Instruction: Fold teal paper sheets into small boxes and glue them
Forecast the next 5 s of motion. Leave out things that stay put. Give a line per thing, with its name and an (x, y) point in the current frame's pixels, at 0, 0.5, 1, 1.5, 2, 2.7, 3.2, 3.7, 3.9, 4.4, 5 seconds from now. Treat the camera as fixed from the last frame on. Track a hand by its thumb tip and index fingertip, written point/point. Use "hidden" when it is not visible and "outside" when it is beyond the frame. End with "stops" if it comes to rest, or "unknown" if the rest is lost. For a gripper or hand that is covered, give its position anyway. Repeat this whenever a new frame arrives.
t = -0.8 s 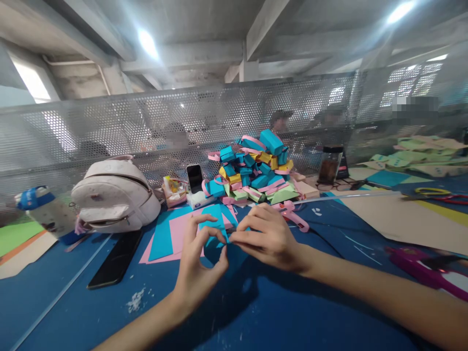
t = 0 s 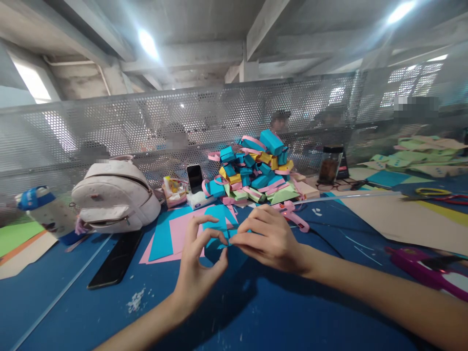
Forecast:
folded teal paper sheet: (222, 243) (221, 243) (228, 233) (226, 227) (227, 231) (223, 219) (214, 207) (211, 199) (202, 211) (201, 215) (203, 221)
left hand: (220, 247)/(225, 246) (222, 245)/(227, 245) (218, 236)/(215, 222) (212, 227)/(211, 226) (216, 231)/(212, 226) (223, 235)/(220, 211) (215, 232)/(220, 214) (213, 228)/(200, 197) (209, 231)/(214, 217) (209, 218)/(211, 210) (214, 219)/(217, 217)
right hand: (235, 240)/(233, 241) (234, 242)/(233, 243) (239, 219)/(237, 223) (239, 219)/(238, 222) (240, 219)/(238, 223) (239, 221)/(237, 224) (239, 226)/(237, 230) (238, 234)/(235, 237) (236, 238)/(233, 241) (233, 237)/(232, 239) (229, 249)/(229, 247)

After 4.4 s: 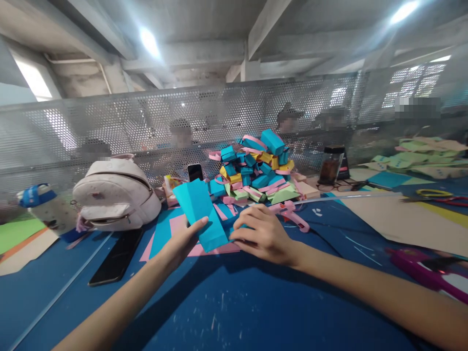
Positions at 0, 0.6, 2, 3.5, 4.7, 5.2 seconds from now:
folded teal paper sheet: (202, 214) (204, 219) (201, 216) (202, 220) (162, 199) (163, 202)
left hand: (210, 216)/(211, 209) (215, 218)/(217, 216) (210, 214)/(205, 205) (209, 216)/(209, 209) (166, 197)/(162, 196) (168, 199)/(163, 198)
right hand: (234, 236)/(232, 238) (229, 247)/(230, 245) (231, 239)/(231, 240) (240, 232)/(239, 239) (134, 309)/(142, 305) (167, 270)/(174, 269)

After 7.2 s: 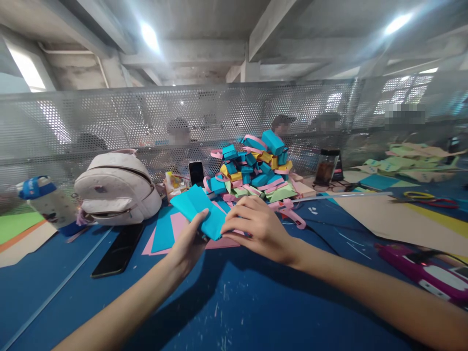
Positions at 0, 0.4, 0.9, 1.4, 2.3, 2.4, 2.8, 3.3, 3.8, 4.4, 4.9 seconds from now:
right hand: (224, 231)/(223, 233) (228, 230)/(227, 231) (220, 246)/(220, 240) (220, 243)/(223, 241) (228, 229)/(229, 231) (227, 230)/(228, 231) (218, 248)/(219, 243) (221, 244)/(222, 242) (223, 239)/(224, 238) (226, 232)/(225, 233) (227, 227)/(227, 229)

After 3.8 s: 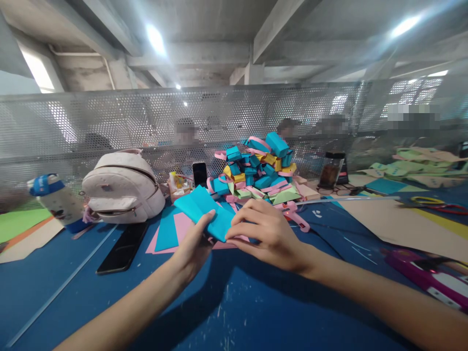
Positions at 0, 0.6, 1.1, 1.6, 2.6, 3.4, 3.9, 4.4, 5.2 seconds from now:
right hand: (229, 238)/(229, 238) (232, 232)/(231, 233) (233, 227)/(233, 229) (236, 223)/(237, 227) (232, 231)/(232, 233) (232, 234)/(232, 236) (232, 237)/(232, 240) (232, 237)/(230, 240) (237, 233)/(225, 242)

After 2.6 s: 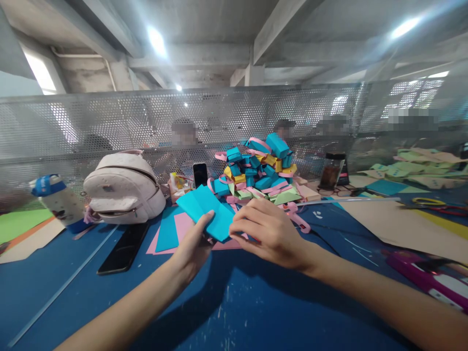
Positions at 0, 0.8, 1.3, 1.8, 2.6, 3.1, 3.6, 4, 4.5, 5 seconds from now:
folded teal paper sheet: (207, 213) (209, 212) (211, 215) (213, 219) (210, 217) (212, 218) (213, 220) (213, 221) (211, 218) (209, 217)
left hand: (217, 209)/(215, 206) (218, 211)/(215, 210) (221, 212)/(218, 209) (220, 215)/(218, 209) (213, 210)/(212, 208) (215, 212)/(214, 209) (216, 216)/(214, 213) (217, 218)/(213, 218) (210, 214)/(209, 212) (210, 213)/(210, 209)
right hand: (233, 232)/(233, 234) (233, 235)/(233, 236) (233, 238)/(233, 241) (233, 238)/(231, 240) (238, 234)/(226, 243) (232, 238)/(231, 242) (227, 245)/(225, 243) (227, 243)/(226, 244) (234, 226)/(232, 229) (231, 231)/(233, 234)

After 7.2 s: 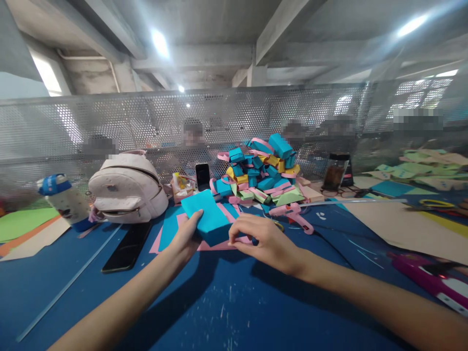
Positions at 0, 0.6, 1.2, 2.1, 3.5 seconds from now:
left hand: (206, 209)/(203, 206) (205, 209)/(203, 205) (204, 209)/(204, 206) (202, 208)/(203, 206) (196, 203)/(197, 200)
right hand: (231, 240)/(233, 244) (232, 238)/(227, 242) (231, 244)/(234, 247) (226, 247)/(228, 252) (232, 285)/(227, 288)

